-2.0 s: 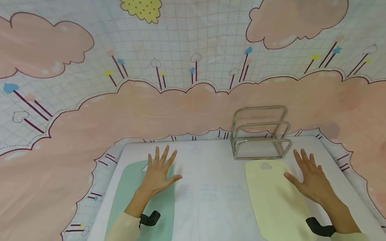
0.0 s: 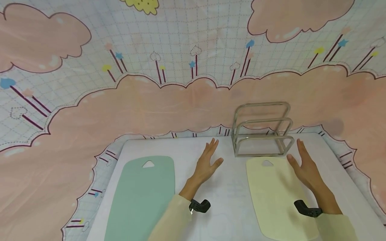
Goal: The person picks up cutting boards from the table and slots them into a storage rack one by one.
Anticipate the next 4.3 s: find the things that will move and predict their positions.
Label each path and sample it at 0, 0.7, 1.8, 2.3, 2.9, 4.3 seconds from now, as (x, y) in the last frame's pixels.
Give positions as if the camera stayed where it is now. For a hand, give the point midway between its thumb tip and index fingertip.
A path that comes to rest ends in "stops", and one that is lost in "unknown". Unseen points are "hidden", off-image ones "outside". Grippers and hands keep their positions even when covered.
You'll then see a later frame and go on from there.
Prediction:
metal wire rack: (262, 131) (262, 131) (262, 130) (259, 130) (255, 131) (244, 133)
left hand: (216, 149) (230, 146) (238, 144) (236, 145) (234, 147) (223, 152)
right hand: (290, 147) (289, 143) (285, 140) (283, 140) (279, 141) (266, 142)

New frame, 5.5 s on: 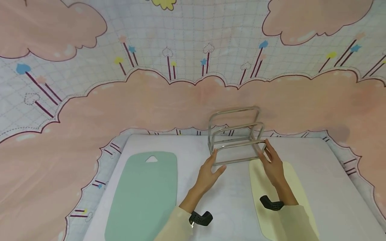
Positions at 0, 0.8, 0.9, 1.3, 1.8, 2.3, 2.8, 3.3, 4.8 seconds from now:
metal wire rack: (236, 137) (228, 140) (227, 140) (224, 140) (221, 142) (218, 144) (215, 147) stops
left hand: (217, 156) (209, 161) (208, 161) (204, 163) (199, 164) (193, 166) (188, 166) (187, 167) (160, 171)
right hand: (259, 146) (250, 148) (249, 148) (246, 150) (244, 153) (239, 158) (236, 163) (235, 166) (216, 180)

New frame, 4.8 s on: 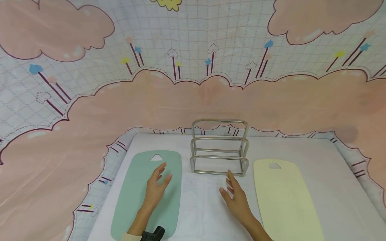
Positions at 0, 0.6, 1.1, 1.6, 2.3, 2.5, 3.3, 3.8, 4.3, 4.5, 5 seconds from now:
mint green cutting board: (145, 193) (145, 193) (145, 193) (145, 193) (145, 193) (151, 193) (151, 189) (149, 186) (150, 183) (151, 182) (147, 181)
left hand: (164, 170) (145, 178) (135, 179) (130, 180) (125, 177) (125, 176) (119, 171) (114, 168) (114, 163) (116, 162) (113, 160)
right hand: (220, 180) (190, 185) (178, 193) (174, 193) (173, 189) (173, 187) (176, 181) (177, 176) (178, 168) (180, 167) (172, 168)

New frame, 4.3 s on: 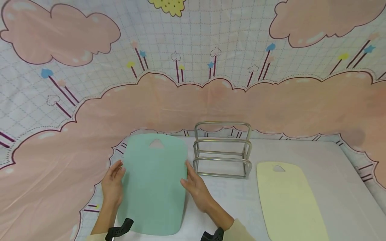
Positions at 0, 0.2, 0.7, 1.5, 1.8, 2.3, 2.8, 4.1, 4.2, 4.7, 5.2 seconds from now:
mint green cutting board: (153, 183) (154, 182) (150, 180) (147, 170) (146, 166) (146, 161) (144, 159) (143, 157) (143, 156) (142, 146) (146, 136)
left hand: (119, 164) (121, 163) (118, 161) (114, 156) (111, 154) (108, 152) (107, 154) (106, 162) (106, 161) (106, 152) (112, 142)
right hand: (181, 169) (183, 168) (175, 169) (171, 167) (171, 165) (171, 161) (171, 159) (173, 154) (173, 154) (173, 147) (178, 135)

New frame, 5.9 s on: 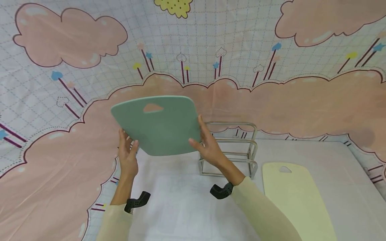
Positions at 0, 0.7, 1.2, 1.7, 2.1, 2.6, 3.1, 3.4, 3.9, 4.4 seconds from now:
mint green cutting board: (160, 127) (171, 127) (175, 127) (181, 127) (183, 126) (189, 126) (196, 125) (199, 126) (203, 126) (206, 125)
left hand: (127, 132) (138, 131) (142, 131) (148, 130) (151, 131) (157, 131) (163, 132) (165, 132) (169, 132) (172, 132)
right hand: (192, 127) (200, 127) (205, 128) (209, 127) (212, 126) (218, 126) (224, 125) unknown

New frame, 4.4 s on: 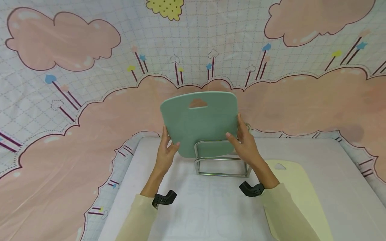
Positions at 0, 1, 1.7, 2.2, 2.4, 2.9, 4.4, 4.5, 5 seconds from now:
mint green cutting board: (201, 125) (212, 124) (219, 125) (222, 125) (224, 125) (225, 125) stops
left hand: (168, 133) (177, 131) (183, 130) (187, 129) (188, 129) (190, 128) (191, 126) stops
right hand: (230, 124) (240, 124) (245, 125) (248, 125) stops

